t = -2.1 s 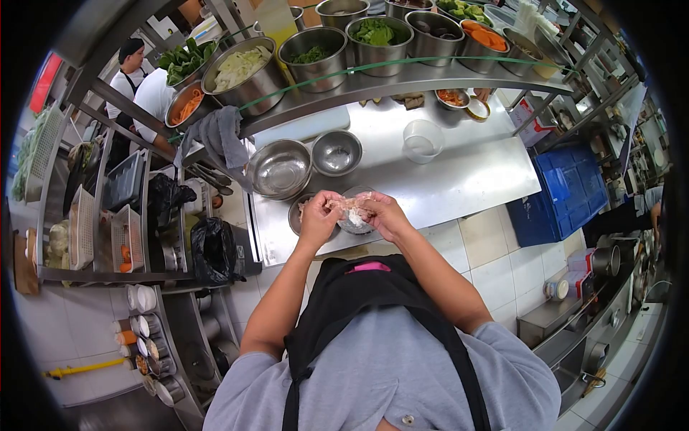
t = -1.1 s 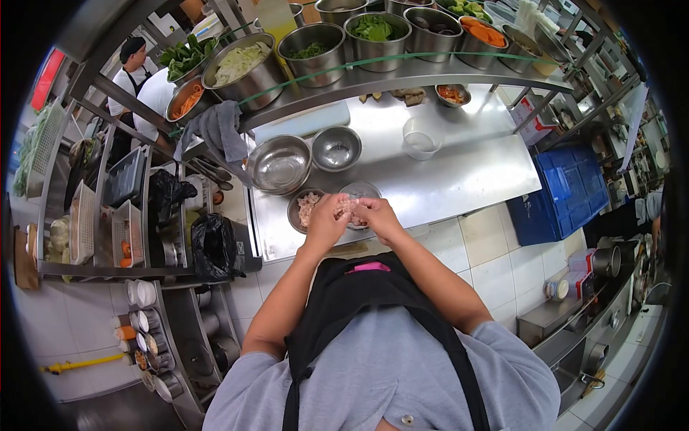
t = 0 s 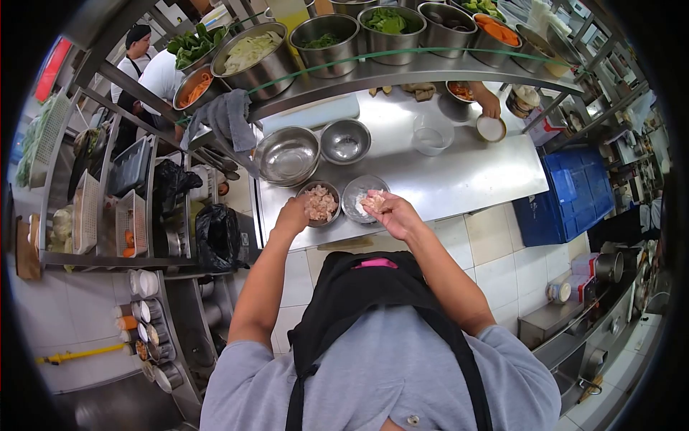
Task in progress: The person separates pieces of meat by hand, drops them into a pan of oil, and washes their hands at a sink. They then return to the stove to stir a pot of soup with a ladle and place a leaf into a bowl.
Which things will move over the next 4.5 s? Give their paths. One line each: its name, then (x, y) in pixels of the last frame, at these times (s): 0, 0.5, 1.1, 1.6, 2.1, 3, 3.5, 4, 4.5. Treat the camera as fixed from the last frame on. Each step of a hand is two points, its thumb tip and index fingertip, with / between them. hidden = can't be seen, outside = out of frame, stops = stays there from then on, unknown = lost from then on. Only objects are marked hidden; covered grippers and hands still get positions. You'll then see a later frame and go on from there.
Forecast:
small steel meat bowl: (319, 204) (319, 204) (319, 204) (319, 204) (319, 204) (318, 203) (347, 297) outside outside
raw meat piece: (372, 201) (367, 197) (365, 193) (357, 191) (323, 198) hidden hidden hidden outside
left hand: (307, 210)/(306, 203) (353, 215)/(354, 186) (356, 197)/(356, 194) (356, 193)/(359, 184) (323, 189)/(325, 185) (308, 200)/(313, 203) (355, 275)/(350, 273) outside outside
right hand: (382, 206)/(371, 193) (370, 199)/(367, 192) (375, 191)/(373, 188) (373, 195)/(366, 186) (387, 189)/(383, 184) (329, 215)/(332, 217) (351, 299)/(353, 299) outside outside

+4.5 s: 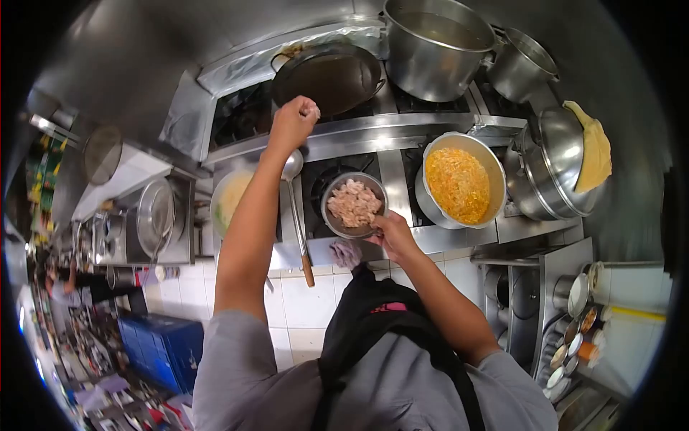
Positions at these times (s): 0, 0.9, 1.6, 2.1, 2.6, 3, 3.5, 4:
small steel meat bowl: (354, 205) (367, 134) (370, 122) (374, 136) (369, 125) (361, 121) (359, 119) (347, 117)
left hand: (319, 110)/(316, 107) (349, 170)/(348, 165) (351, 153)/(350, 148) (328, 95)/(327, 92) (352, 118)/(353, 112) (325, 91)/(320, 90) (318, 81)/(321, 77) (340, 109)/(341, 99)
right hand: (374, 222)/(370, 215) (370, 158)/(365, 153) (380, 146)/(381, 146) (387, 152)/(384, 152) (379, 140)/(377, 139) (372, 134)/(370, 131) (371, 133)/(368, 134) (359, 131)/(359, 130)

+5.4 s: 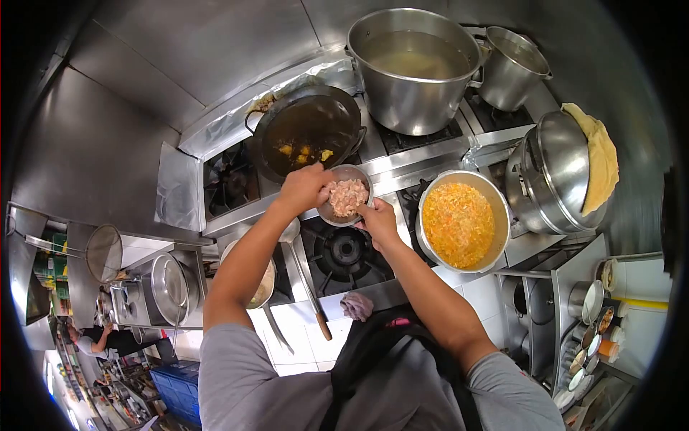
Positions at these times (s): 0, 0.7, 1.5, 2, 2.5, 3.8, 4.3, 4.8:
left hand: (328, 190)/(333, 184) (313, 133)/(317, 128) (286, 164)/(280, 162) (327, 199)/(328, 192) (314, 173)/(320, 170) (325, 189)/(325, 184) (323, 154)/(325, 150) (332, 208)/(335, 201)

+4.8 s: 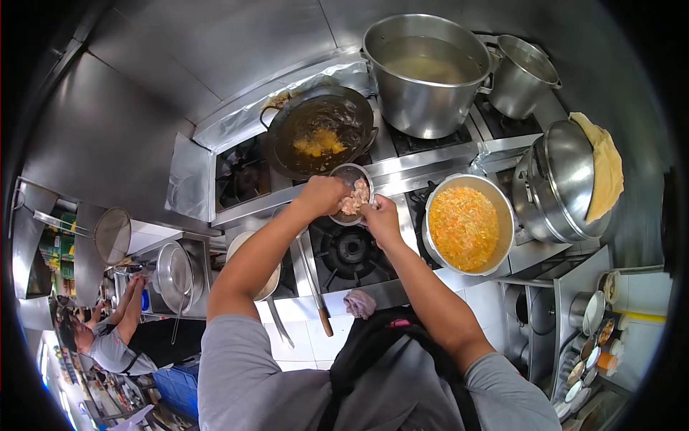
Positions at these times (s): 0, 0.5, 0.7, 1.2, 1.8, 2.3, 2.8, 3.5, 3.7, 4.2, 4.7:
small steel meat bowl: (348, 194) (355, 196) (361, 198) (353, 181) (350, 189) (340, 185) (340, 192) (336, 200) (344, 194) (359, 193) (344, 187)
left hand: (341, 203)/(345, 197) (332, 138)/(327, 136) (350, 132)/(341, 131) (351, 197)/(345, 190) (294, 152)/(290, 151) (338, 199)/(337, 191) (309, 162)/(303, 159) (339, 196)/(340, 190) (337, 180)/(336, 174) (349, 127)/(346, 126) (358, 185)/(358, 177)
right hand: (363, 206)/(361, 204) (368, 207)/(369, 209) (374, 209)/(374, 210) (367, 198)/(367, 197) (363, 203)/(363, 199) (353, 200)/(352, 197) (351, 203)/(351, 200) (352, 209)/(350, 204) (359, 204)/(357, 200) (373, 205)/(372, 201) (358, 201)/(358, 199)

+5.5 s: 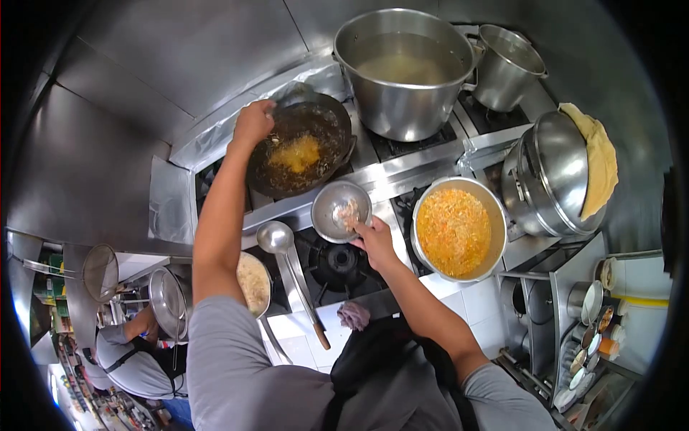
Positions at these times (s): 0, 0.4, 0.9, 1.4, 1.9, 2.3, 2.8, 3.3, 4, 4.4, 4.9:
small steel meat bowl: (341, 211) (314, 219) (326, 215) (340, 216) (351, 218) (350, 219) (339, 221) (330, 231) (347, 276) (337, 315) (230, 363)
left hand: (269, 115)/(274, 107) (326, 217)/(321, 212) (328, 203)/(327, 195) (307, 194)/(318, 181) (319, 137)/(318, 134) (314, 124)/(324, 113) (325, 181)/(333, 168) (314, 205)/(311, 194) (234, 250)/(235, 234) (283, 421)/(278, 417) outside
right hand: (356, 223)/(355, 220) (332, 232)/(331, 227) (340, 229)/(341, 227) (355, 228)/(354, 224) (364, 229)/(363, 225) (362, 230)/(362, 227) (354, 233)/(353, 228) (348, 245)/(346, 238) (371, 290)/(369, 280) (361, 325)/(358, 313) (245, 376)/(241, 362)

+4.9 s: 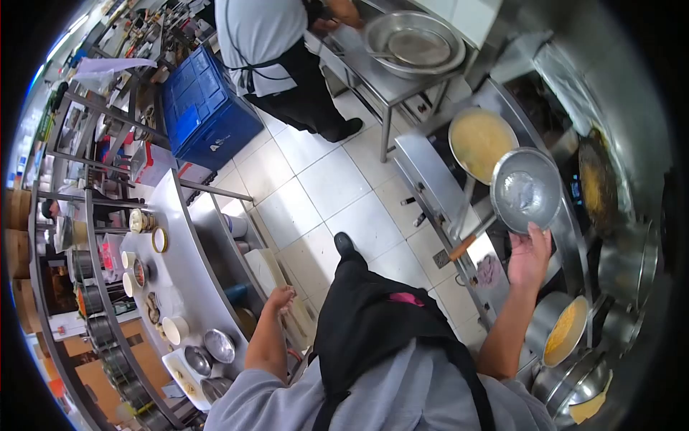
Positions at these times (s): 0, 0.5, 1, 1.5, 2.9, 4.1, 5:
small steel meat bowl: (526, 191) (402, 32) outside (377, 10) hidden (359, 32) (359, 32)
left hand: (292, 291)/(295, 291) (242, 238)/(245, 235) (240, 220)/(243, 218) (235, 193)/(237, 194) outside outside outside
right hand: (534, 224)/(538, 210) (429, 58)/(437, 55) outside (381, 3)/(388, 3) outside (353, 6)/(355, 4) outside

